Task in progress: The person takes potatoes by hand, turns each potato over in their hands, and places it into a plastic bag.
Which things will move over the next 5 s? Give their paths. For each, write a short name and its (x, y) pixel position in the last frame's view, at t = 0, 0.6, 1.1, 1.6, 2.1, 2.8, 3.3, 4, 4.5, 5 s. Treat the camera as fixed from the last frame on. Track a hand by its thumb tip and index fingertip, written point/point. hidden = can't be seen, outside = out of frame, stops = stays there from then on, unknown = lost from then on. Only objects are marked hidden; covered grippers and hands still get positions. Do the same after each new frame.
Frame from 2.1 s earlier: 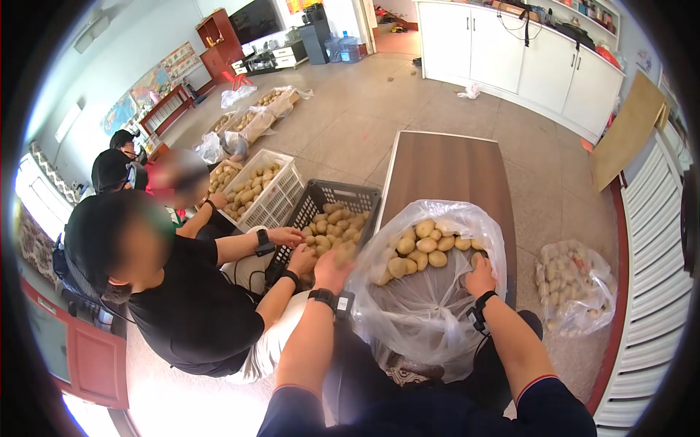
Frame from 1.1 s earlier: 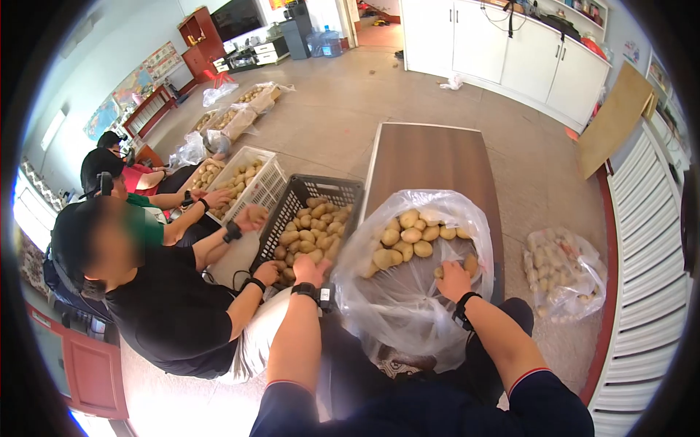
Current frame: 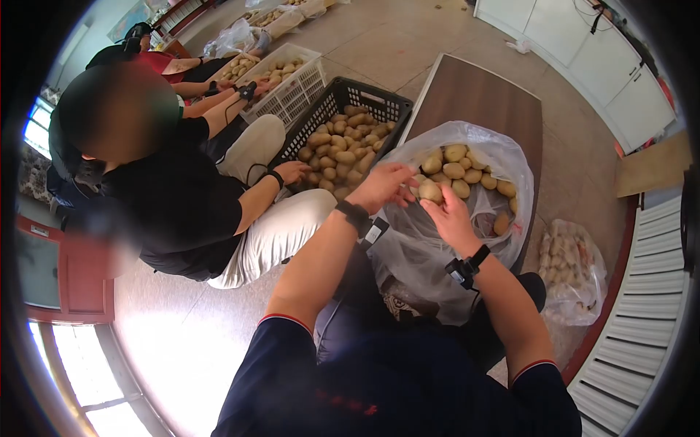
pale oval potato: (430, 192) (405, 172) (358, 160) (345, 160) (340, 165) hidden hidden hidden hidden hidden
long tan potato: (501, 223) (501, 223) (492, 222) (483, 222) (474, 221) (455, 199) (441, 193) (368, 160) hidden hidden
left hand: (413, 170)/(415, 175) (407, 163)/(410, 161) (357, 152)/(355, 149) (363, 170)/(351, 165) (344, 167)/(342, 160) (391, 157)/(391, 157) (434, 179)/(442, 180) (365, 150)/(370, 152) (356, 164)/(356, 164) (361, 177)/(359, 178)
right hand: (425, 202)/(432, 188) (449, 202)/(458, 184) (486, 218)/(496, 207) (487, 224)/(498, 211) (471, 226)/(476, 215) (467, 204)/(459, 193) (446, 202)/(448, 182) (481, 206)/(484, 199) (501, 183)/(501, 187) (499, 187)/(507, 181)

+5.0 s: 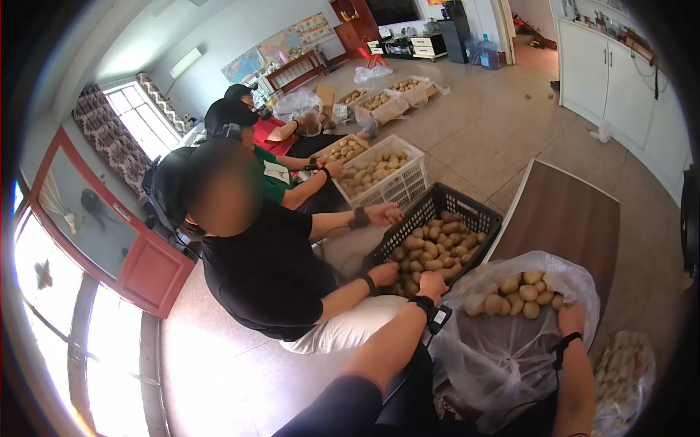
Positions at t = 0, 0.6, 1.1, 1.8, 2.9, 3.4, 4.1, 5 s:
plump yellow potato: (569, 310) (567, 316) (556, 324) (552, 330) (528, 342) (530, 332) (502, 321) (500, 318)
left hand: (444, 285)/(443, 286) (451, 271)/(449, 267) (453, 271)/(454, 271) (449, 272)/(451, 273) (454, 273)/(454, 273) (462, 278)/(464, 275) (497, 306)/(501, 312) (500, 307)/(505, 311)
right hand: (565, 309)/(574, 302) (560, 322)/(572, 315) (550, 334)/(567, 323) (544, 336)/(560, 326) (520, 347)/(535, 338) (524, 333)/(533, 329) (495, 331)/(510, 310) (503, 323)/(509, 307)

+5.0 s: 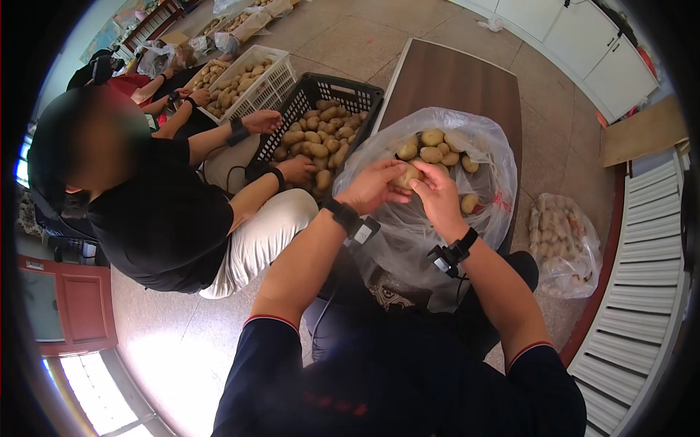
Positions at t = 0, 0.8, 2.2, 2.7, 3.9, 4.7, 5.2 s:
plump yellow potato: (407, 176) (329, 154) hidden hidden hidden hidden hidden
oval yellow potato: (469, 203) (465, 200) (428, 188) (378, 168) (325, 158) hidden hidden
long tan potato: hidden hidden hidden hidden hidden (451, 175) (416, 177)
left hand: (403, 164)/(411, 168) (322, 146)/(328, 146) (341, 146)/(345, 147) (374, 154)/(383, 159) (325, 163)/(327, 148) (344, 145)/(345, 145) (388, 157)/(389, 162)
right hand: (413, 182)/(414, 164) (463, 205)/(468, 192) (431, 190)/(428, 177) (390, 167)/(391, 164) (439, 184)/(432, 169) (445, 180)/(456, 166) (427, 167)/(416, 175)

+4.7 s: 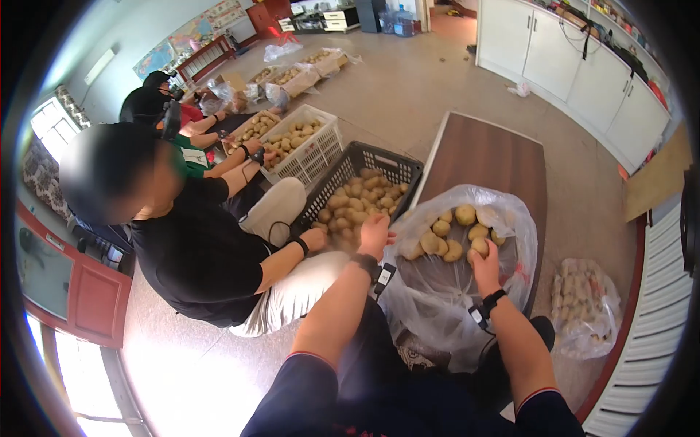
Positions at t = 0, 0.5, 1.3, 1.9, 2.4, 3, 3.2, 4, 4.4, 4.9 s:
long tan potato: (479, 248) (448, 250) (422, 235) (363, 223) hidden hidden hidden hidden hidden hidden
oblong yellow potato: (478, 233) (478, 233) (478, 233) (473, 255) (469, 270) (471, 273) (482, 267) (428, 246) (391, 223) (373, 226)
left hand: (387, 217)/(388, 216) (426, 231)/(426, 235) (421, 225)/(426, 229) (360, 215)/(362, 216) (362, 223)/(364, 223) (390, 218)/(396, 223) (398, 220)/(403, 226) (431, 231)/(437, 239) (386, 213)/(392, 216) (372, 219)/(374, 220)
right hand: (474, 252)/(484, 239) (459, 241)/(448, 248) (458, 247)/(452, 250) (470, 269)/(473, 251) (469, 280)/(470, 263) (470, 281)/(471, 266) (478, 267)/(482, 260) (437, 234)/(436, 238) (440, 248)/(447, 233) (425, 252)/(434, 236)

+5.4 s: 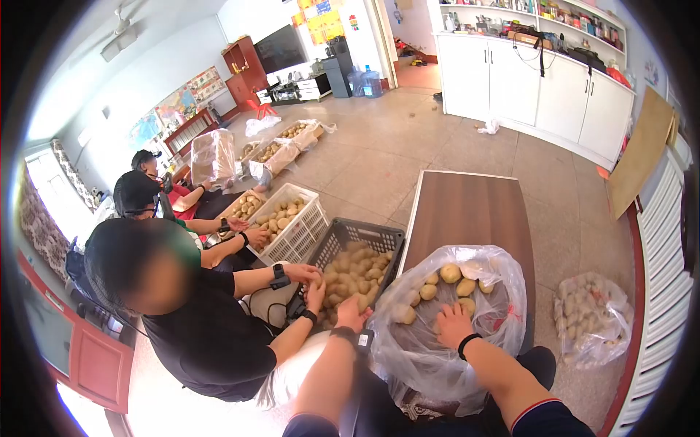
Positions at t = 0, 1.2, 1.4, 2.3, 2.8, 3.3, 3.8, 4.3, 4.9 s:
pale oval potato: (440, 326) (440, 322) (435, 322) (414, 319) (375, 301) (356, 301) (345, 302) hidden hidden
smooth pale potato: hidden (458, 313) (458, 313) (458, 313) (458, 313) (455, 313) (454, 325) (452, 323) (407, 309)
left hand: (367, 307)/(362, 299) (383, 295)/(388, 298) (390, 297)/(394, 300) (405, 308)/(410, 315) (370, 288)/(379, 293) (347, 291)/(351, 292) (340, 296)/(344, 297) (367, 289)/(373, 291) (405, 293)/(414, 302)
right hand: (441, 335)/(441, 317) (433, 325)/(438, 319) (434, 317)/(430, 322) (411, 325)/(414, 309) (427, 329)/(428, 313) (456, 323)/(453, 307) (455, 334)/(454, 320) (449, 324)/(454, 321) (427, 287)/(425, 282)

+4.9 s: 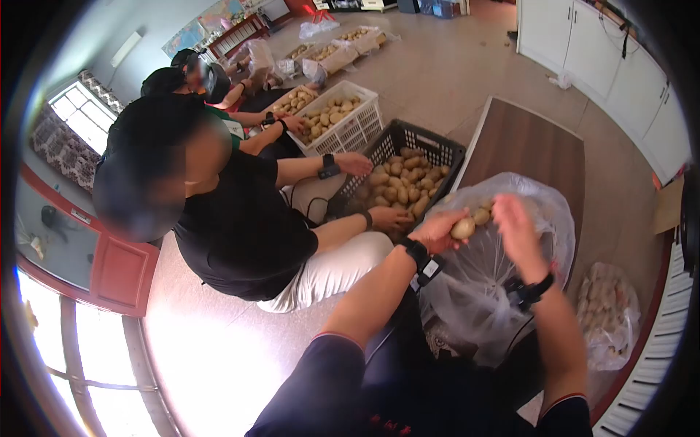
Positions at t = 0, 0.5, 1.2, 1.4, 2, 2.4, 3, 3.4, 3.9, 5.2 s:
smooth pale potato: (463, 227) (454, 222) (450, 221) (449, 222) (449, 221) (447, 222) (440, 216) (419, 205) (403, 205) hidden
left hand: (466, 209)/(472, 221) (456, 203)/(462, 211) (451, 201)/(454, 209) (451, 203)/(454, 211) (451, 201)/(455, 210) (451, 203)/(459, 207) (443, 197)/(449, 206) (411, 198)/(417, 200) (399, 197)/(401, 197) (469, 218)/(469, 222)

